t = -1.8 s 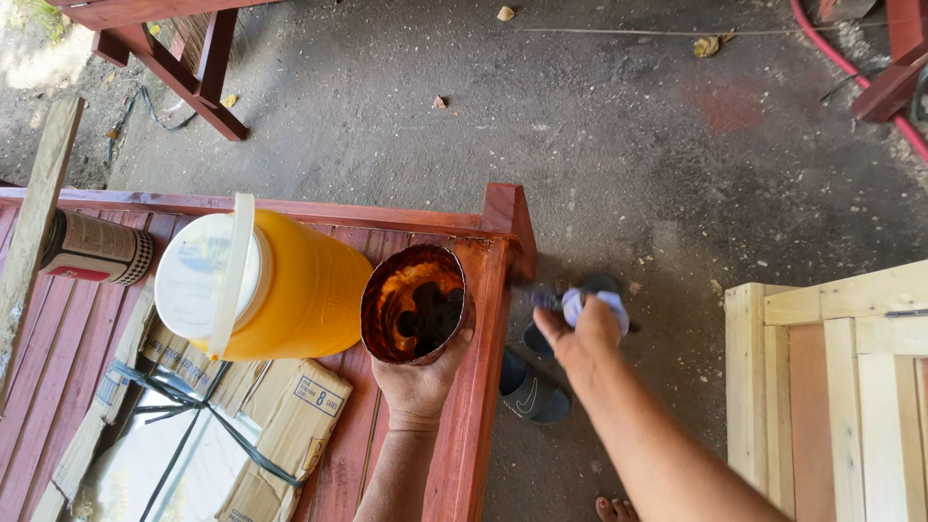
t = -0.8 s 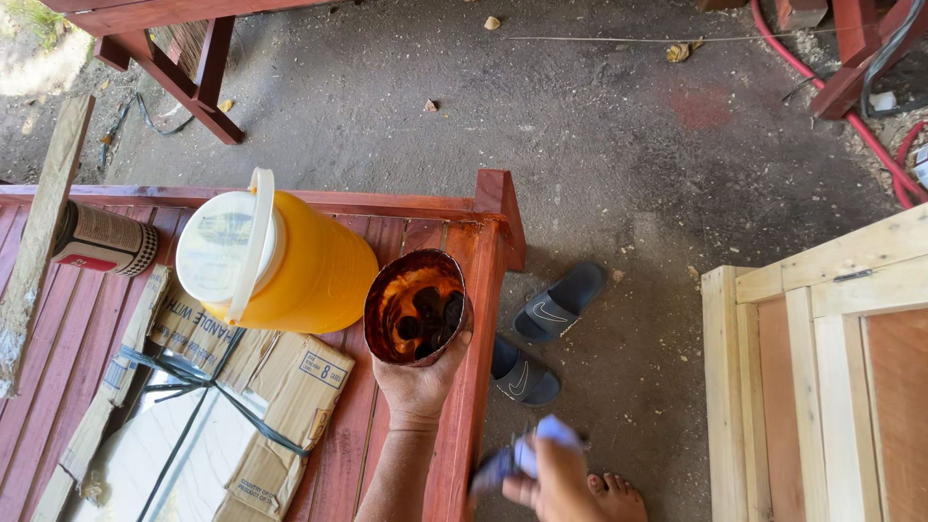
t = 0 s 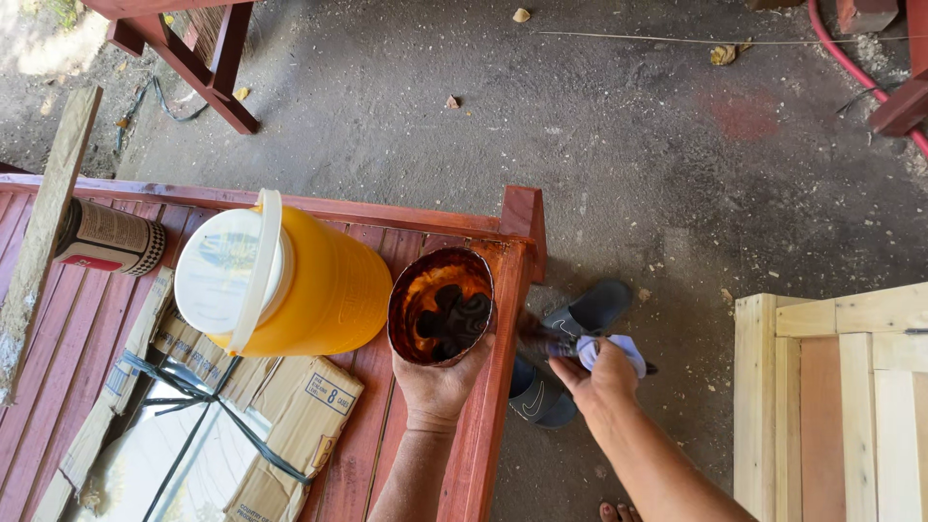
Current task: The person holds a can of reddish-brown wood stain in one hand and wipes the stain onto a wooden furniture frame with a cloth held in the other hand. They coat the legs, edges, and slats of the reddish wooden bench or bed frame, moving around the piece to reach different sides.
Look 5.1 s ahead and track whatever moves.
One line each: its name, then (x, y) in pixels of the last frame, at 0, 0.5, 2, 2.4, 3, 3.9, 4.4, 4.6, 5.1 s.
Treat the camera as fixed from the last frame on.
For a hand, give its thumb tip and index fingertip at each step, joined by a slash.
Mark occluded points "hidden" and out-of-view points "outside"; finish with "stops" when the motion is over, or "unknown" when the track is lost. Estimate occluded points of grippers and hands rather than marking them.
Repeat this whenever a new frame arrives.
cut plastic bottle cup of wood stain: (441, 307) (434, 289) (424, 307) (420, 371) (383, 434) (327, 448) outside outside outside
paintbrush wrapped in blue cloth: (584, 348) (580, 291) (587, 286) (555, 442) outside (499, 322) outside outside outside
left hand: (492, 336)/(432, 296) (484, 318)/(436, 279) (475, 329)/(415, 292) (475, 406)/(398, 360) (438, 470)/(373, 420) (381, 467)/(322, 436) outside outside outside
right hand: (596, 332)/(589, 331) (597, 282)/(586, 285) (606, 274)/(589, 264) (564, 439)/(560, 436) outside (495, 329)/(496, 320) outside outside outside

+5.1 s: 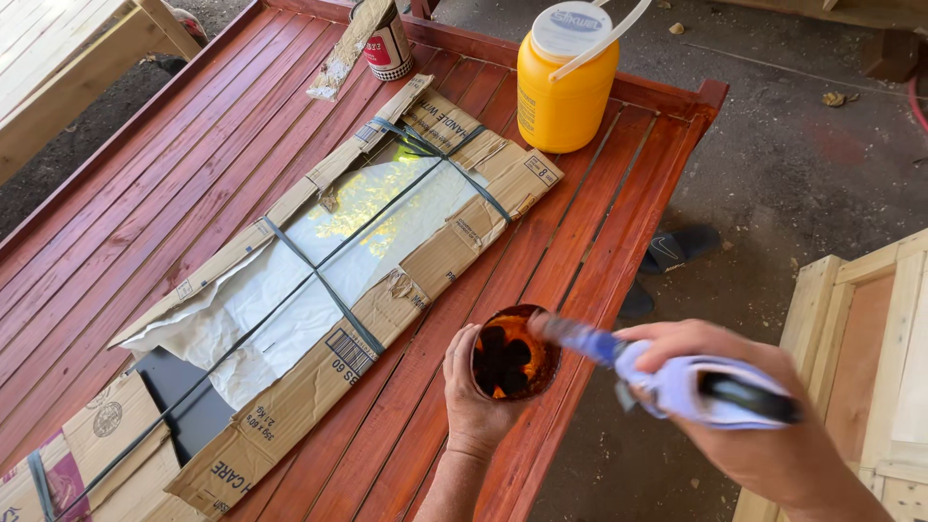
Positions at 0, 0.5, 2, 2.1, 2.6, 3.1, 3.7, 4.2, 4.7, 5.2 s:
cut plastic bottle cup of wood stain: (515, 354) (533, 348) (537, 204) (535, 196) (523, 178) (509, 216) (470, 303) (469, 366) (426, 465) outside
paintbrush wrapped in blue cloth: (652, 371) (553, 403) (688, 269) (695, 250) (727, 167) (700, 231) (634, 365) (577, 472) outside outside
left hand: (537, 380)/(477, 327) (557, 391)/(504, 328) (574, 215)/(545, 194) (568, 202)/(546, 185) (512, 178)/(513, 175) (483, 214)/(503, 196) (440, 303)/(467, 283) (516, 399)/(471, 355) (477, 492)/(439, 449) outside
right hand: (636, 386)/(634, 363) (539, 413)/(537, 397) (699, 265)/(701, 263) (705, 246)/(708, 243) (740, 157)/(736, 157) (705, 227)/(713, 219) (641, 365)/(648, 357) (579, 470)/(587, 462) outside outside

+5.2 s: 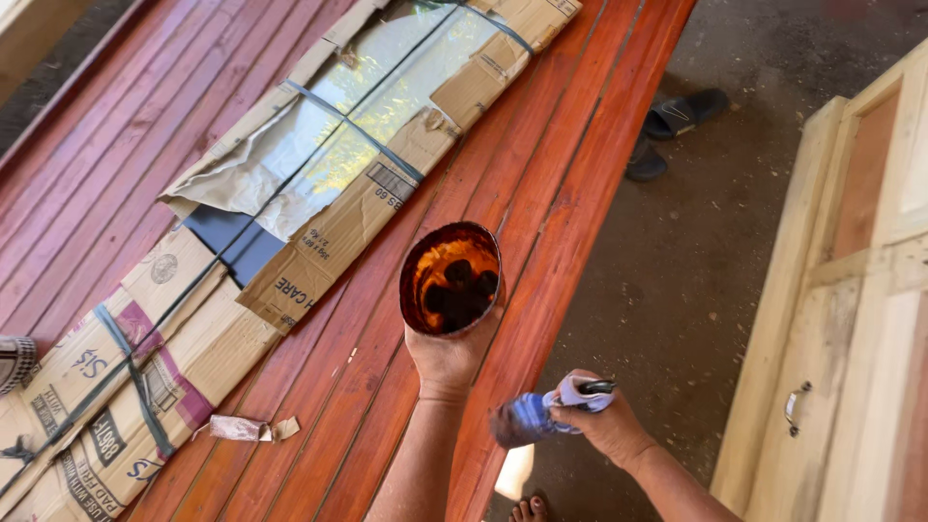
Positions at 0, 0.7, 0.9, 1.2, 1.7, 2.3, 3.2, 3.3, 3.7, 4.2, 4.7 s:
cut plastic bottle cup of wood stain: (451, 280) (423, 310) (426, 328) (397, 363) (356, 381) (353, 435) outside outside outside outside outside
paintbrush wrapped in blue cloth: (551, 410) (552, 458) outside (548, 504) (607, 381) outside outside outside outside outside outside
left hand: (499, 294)/(460, 263) (476, 334)/(428, 305) (426, 348)/(434, 315) (447, 386)/(417, 354) (408, 411)/(365, 375) (412, 459)/(362, 422) outside outside outside outside outside
right hand: (555, 411)/(561, 397) (550, 464)/(560, 454) outside (545, 517)/(550, 504) (605, 379)/(611, 371) outside outside outside outside outside outside

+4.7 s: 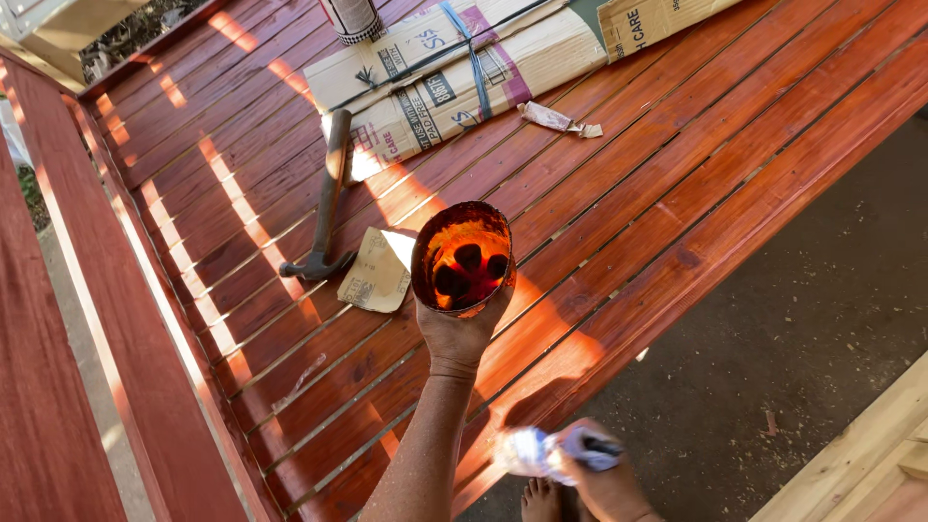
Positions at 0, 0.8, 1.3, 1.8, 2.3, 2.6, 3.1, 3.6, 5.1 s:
cut plastic bottle cup of wood stain: (461, 258) (399, 322) (296, 381) (285, 399) (331, 377) (344, 375) (307, 397) (301, 397) (335, 364)
paintbrush wrapped in blue cloth: (552, 452) (637, 380) outside outside (544, 476) (608, 407) outside (541, 469) (572, 346)
left hand: (435, 272)/(455, 247) (449, 343)/(386, 315) (350, 404)/(272, 385) (337, 426)/(270, 399) (383, 407)/(316, 375) (395, 403)/(330, 371) (356, 432)/(293, 396) (351, 432)/(284, 397) (387, 389)/(335, 361)
right hand: (558, 450)/(564, 441) (635, 380)/(641, 372) outside outside (539, 483)/(538, 469) (600, 407)/(610, 397) outside (538, 473)/(550, 468) (555, 329)/(577, 323)

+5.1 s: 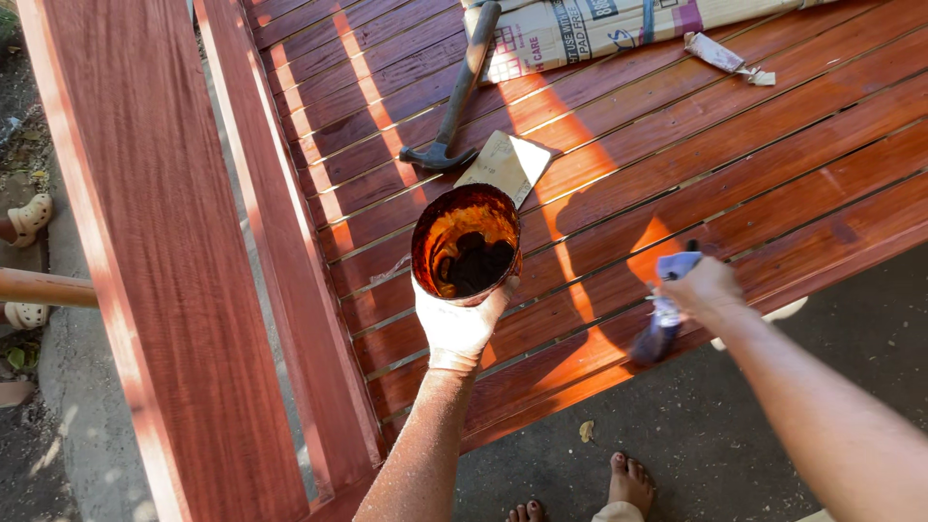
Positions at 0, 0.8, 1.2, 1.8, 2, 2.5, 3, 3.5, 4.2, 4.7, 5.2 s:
cut plastic bottle cup of wood stain: (465, 244) (441, 251) (400, 265) (516, 204) (573, 168) (666, 126) (653, 136) (589, 159) (552, 190) (626, 182) (678, 188)
paintbrush wrapped in blue cloth: (666, 307) (574, 357) (425, 470) (591, 349) (669, 319) (888, 227) (842, 230) (611, 365) (486, 430) (802, 314) (690, 392)
left hand: (515, 279)/(463, 242) (491, 287)/(423, 253) (457, 300)/(401, 268) (563, 240)/(509, 202) (622, 199)/(555, 159) (712, 166)/(647, 122) (701, 173)/(637, 126) (635, 196)/(576, 146) (595, 226)/(540, 177) (645, 206)/(615, 172) (645, 183)/(671, 174)
right hand: (654, 285)/(676, 286) (568, 363)/(577, 350) (390, 471)/(402, 442) (594, 354)/(594, 335) (673, 325)/(675, 305) (884, 225)/(901, 204) (845, 229)/(830, 231) (600, 384)/(601, 376) (494, 448)/(492, 430) (790, 312)/(808, 303) (679, 395)/(693, 390)

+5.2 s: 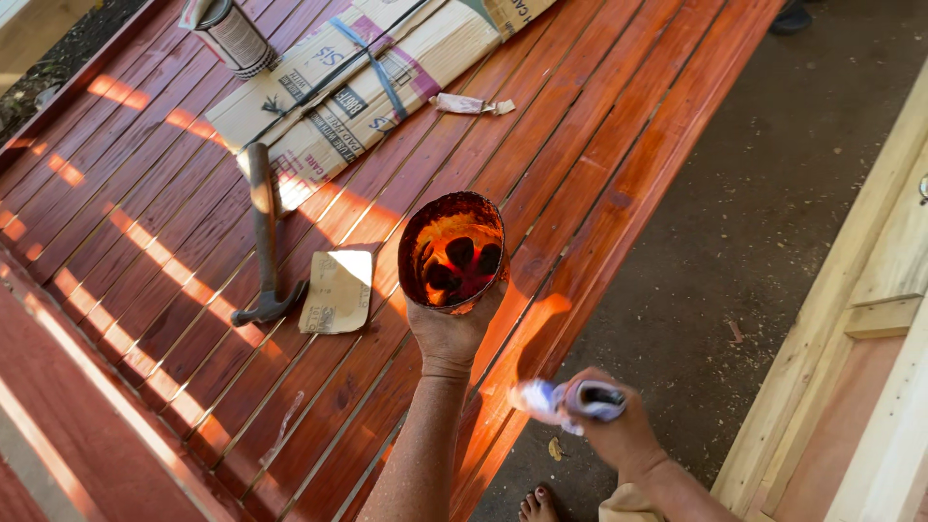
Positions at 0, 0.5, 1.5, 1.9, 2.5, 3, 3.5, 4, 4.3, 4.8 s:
cut plastic bottle cup of wood stain: (451, 252) (474, 247) (501, 237) (517, 219) (534, 146) (483, 188) (395, 277) (326, 350) (407, 281) (586, 133)
paintbrush wrapped in blue cloth: (567, 402) (600, 389) (588, 400) (617, 313) (727, 123) (629, 264) (491, 477) outside (472, 511) (598, 324)
left hand: (417, 267)/(444, 239) (440, 255)/(472, 229) (557, 273)/(506, 232) (568, 252)/(522, 216) (581, 168)/(543, 143) (537, 213)/(480, 181) (446, 307)/(386, 270) (384, 373)/(320, 349) (458, 309)/(395, 273) (630, 162)/(568, 123)
right hand: (561, 409)/(568, 399) (598, 389)/(613, 388) (578, 405)/(588, 394) (612, 318)/(620, 313) (713, 126)/(727, 121) (624, 268)/(629, 262) (486, 492)/(488, 478) outside (476, 521)/(478, 502) (599, 337)/(602, 322)

